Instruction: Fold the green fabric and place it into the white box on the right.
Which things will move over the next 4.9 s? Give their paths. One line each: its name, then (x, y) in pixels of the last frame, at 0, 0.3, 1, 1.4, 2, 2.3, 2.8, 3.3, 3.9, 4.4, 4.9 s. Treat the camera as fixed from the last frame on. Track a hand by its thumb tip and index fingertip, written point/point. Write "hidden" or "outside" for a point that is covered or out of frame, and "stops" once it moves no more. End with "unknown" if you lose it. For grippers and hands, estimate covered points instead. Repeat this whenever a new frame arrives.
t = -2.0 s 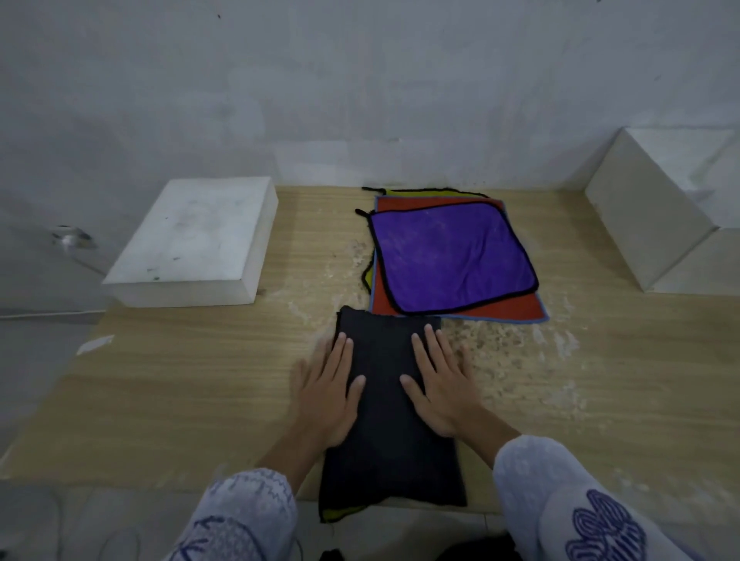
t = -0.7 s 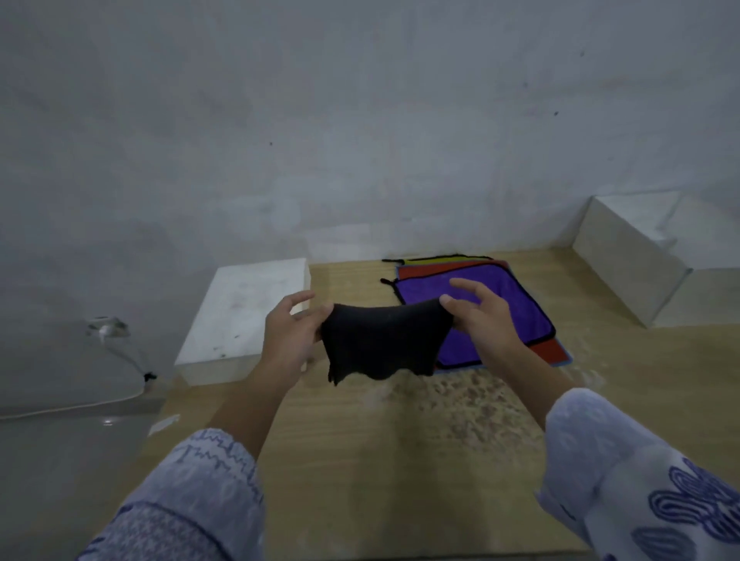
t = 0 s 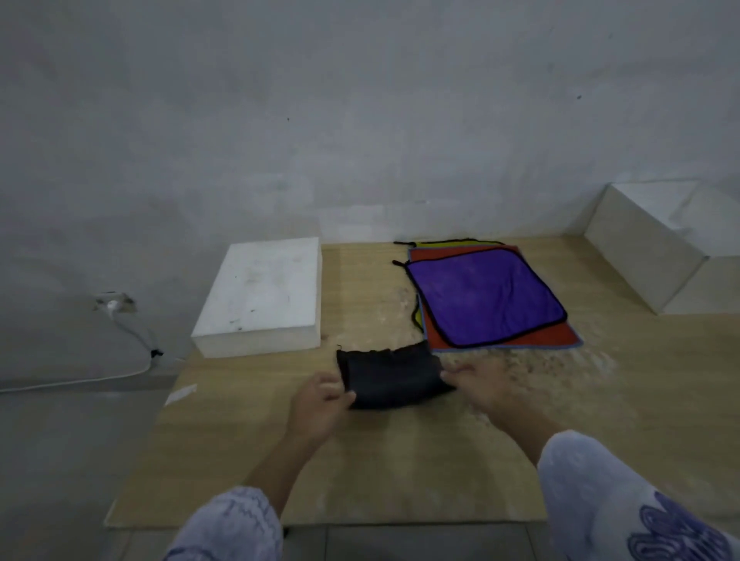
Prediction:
black cloth with yellow-green reverse: (393, 377) (394, 392) (396, 412) (396, 407) (391, 406) (390, 404) (382, 399) (408, 403) (399, 392) (402, 391) (381, 399)
left hand: (355, 391)/(340, 381) (358, 415)/(347, 413) (366, 392)/(366, 371) (372, 379)/(378, 385) (341, 376)/(334, 367) (333, 361)/(314, 346) (385, 413)/(363, 362) (409, 404)/(393, 378) (412, 396)/(390, 365) (413, 397)/(387, 360) (363, 364)/(365, 363)
right hand: (440, 373)/(446, 379) (438, 396)/(441, 397) (428, 390)/(431, 388) (434, 378)/(429, 370) (427, 366)/(428, 363) (432, 374)/(441, 361) (403, 397)/(406, 359) (416, 366)/(421, 363) (412, 375)/(404, 368) (421, 383)/(432, 378) (383, 373)/(393, 366)

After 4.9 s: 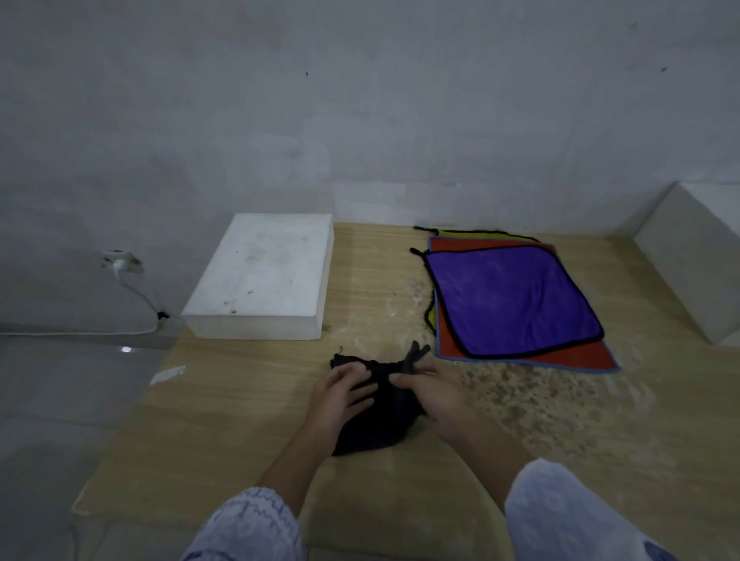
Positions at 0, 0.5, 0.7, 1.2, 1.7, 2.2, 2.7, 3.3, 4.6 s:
black cloth with yellow-green reverse: (380, 407) (354, 402) (350, 403) (358, 399) (364, 401) (360, 401) (364, 406) (355, 385) (715, 271)
left hand: (365, 367)/(367, 365) (343, 380)/(344, 360) (342, 381)/(323, 351) (365, 412)/(343, 364) (376, 412)/(351, 376) (357, 382)/(360, 347) (360, 376)/(364, 347) (344, 351)/(378, 366) (638, 241)/(638, 265)
right hand: (385, 379)/(398, 371) (351, 406)/(369, 367) (365, 426)/(372, 373) (375, 369)/(373, 351) (363, 346)/(374, 362) (380, 372)/(378, 361) (378, 404)/(402, 376) (346, 400)/(350, 372) (722, 274)/(672, 248)

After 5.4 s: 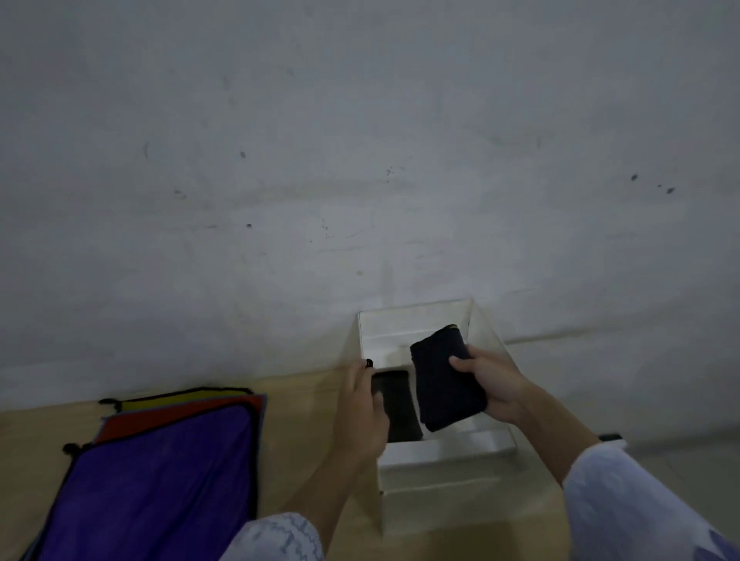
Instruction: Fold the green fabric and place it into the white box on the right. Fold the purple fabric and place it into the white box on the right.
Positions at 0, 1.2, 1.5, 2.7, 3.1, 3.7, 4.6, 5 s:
black cloth with yellow-green reverse: (446, 378) (428, 400) (423, 399) (422, 413) stops
purple cloth with grey reverse: (156, 492) (156, 492) (156, 492) (156, 492) (156, 492) (155, 500) (83, 519) outside
left hand: (371, 389)/(372, 360) (368, 407)/(387, 369) (368, 407)/(390, 370) (288, 422)/(294, 392) outside/(79, 540) outside outside outside
right hand: (449, 359)/(435, 351) (416, 415)/(415, 377) (421, 407)/(410, 372) (327, 381)/(317, 375) (169, 543)/(158, 541) outside (91, 516)/(57, 547) outside

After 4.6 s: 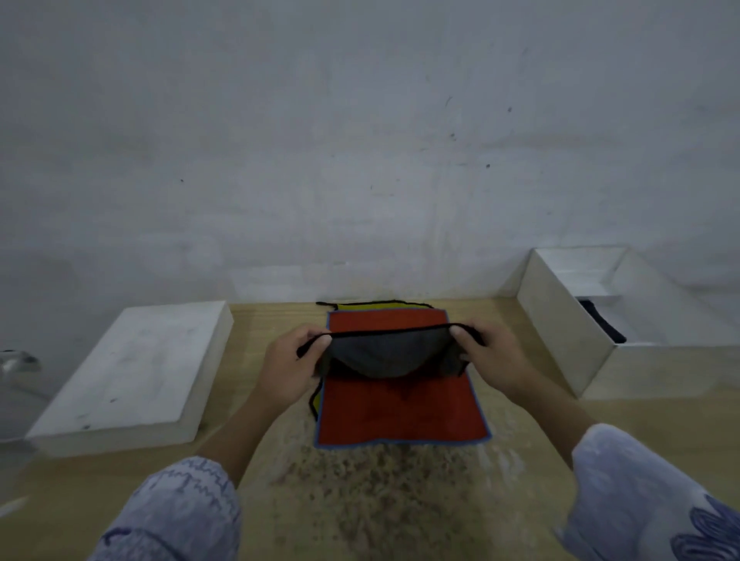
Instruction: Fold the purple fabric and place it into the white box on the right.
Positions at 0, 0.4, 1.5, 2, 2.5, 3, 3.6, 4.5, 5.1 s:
purple cloth with grey reverse: (390, 352) (384, 474) (389, 543) (386, 547) (377, 545) (377, 540) (378, 535) (386, 530) (336, 528)
left hand: (324, 335)/(332, 338) (307, 498)/(313, 515) (310, 482)/(310, 484) outside/(367, 513) outside/(349, 497) (332, 540)/(317, 474) (289, 473)/(296, 463) (320, 557)/(326, 520) (382, 522)/(390, 537)
right hand: (452, 327)/(448, 336) (463, 471)/(483, 518) (467, 484)/(466, 491) (394, 510)/(391, 500) (392, 498)/(394, 483) (405, 537)/(427, 483) (407, 537)/(425, 475) (484, 545)/(502, 555) outside/(391, 557)

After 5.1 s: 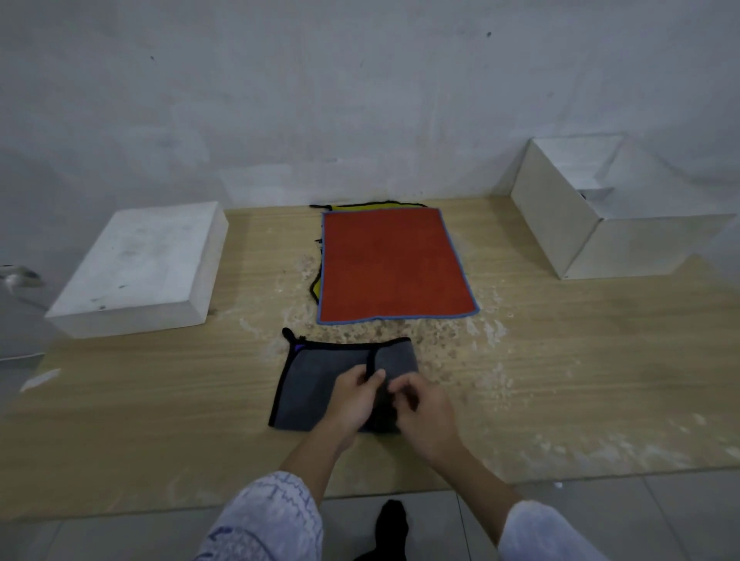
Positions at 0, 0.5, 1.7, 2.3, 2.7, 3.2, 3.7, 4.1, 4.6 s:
purple cloth with grey reverse: (341, 382) (336, 384) (336, 386) (310, 380) (303, 380) (300, 384) (308, 382) (289, 342) (354, 208)
left hand: (381, 368)/(389, 380) (310, 356)/(319, 351) (318, 385)/(306, 345) (305, 367)/(315, 367) (282, 385)/(277, 368) (265, 386)/(265, 373) (288, 358)/(284, 367) (266, 327)/(285, 328) (335, 206)/(342, 196)
right hand: (400, 393)/(390, 389) (349, 387)/(353, 368) (368, 373)/(384, 367) (319, 359)/(318, 361) (318, 358)/(320, 327) (295, 337)/(304, 332) (315, 360)/(326, 374) (293, 313)/(301, 319) (360, 196)/(349, 190)

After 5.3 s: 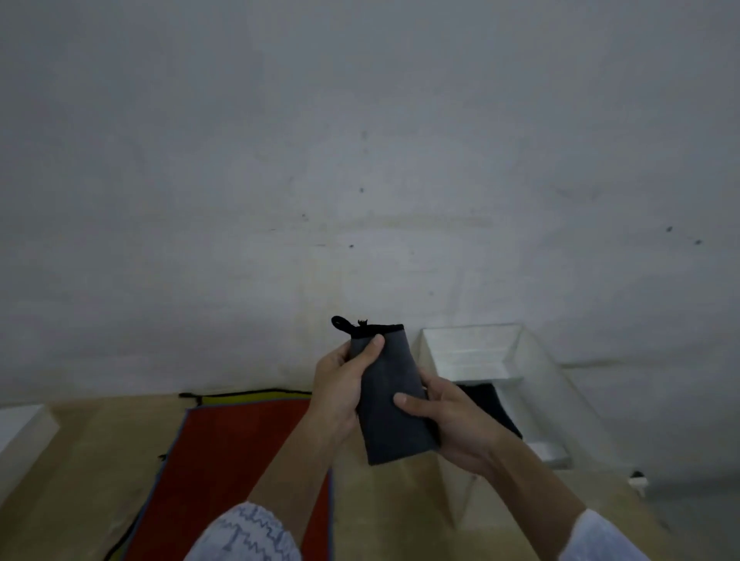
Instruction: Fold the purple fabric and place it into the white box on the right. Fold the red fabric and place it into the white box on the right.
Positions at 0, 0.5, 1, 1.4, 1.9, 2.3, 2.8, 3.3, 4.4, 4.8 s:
purple cloth with grey reverse: (391, 392) (552, 390) (533, 396) (531, 409) (540, 402) (531, 412) stops
left hand: (383, 339)/(389, 343) (517, 345)/(532, 348) (508, 357)/(518, 363) (511, 370)/(510, 375) (536, 397)/(513, 364) (535, 436)/(514, 386) (548, 434)/(523, 384) (533, 431)/(505, 382) (270, 435)/(275, 426) (124, 509)/(135, 499)
right hand: (391, 395)/(376, 367) (553, 387)/(538, 366) (557, 367)/(542, 345) (553, 367)/(538, 343) (552, 369)/(537, 345) (552, 371)/(537, 347) (552, 371)/(537, 347) (554, 371)/(538, 348) (356, 415)/(338, 390) (245, 470)/(227, 452)

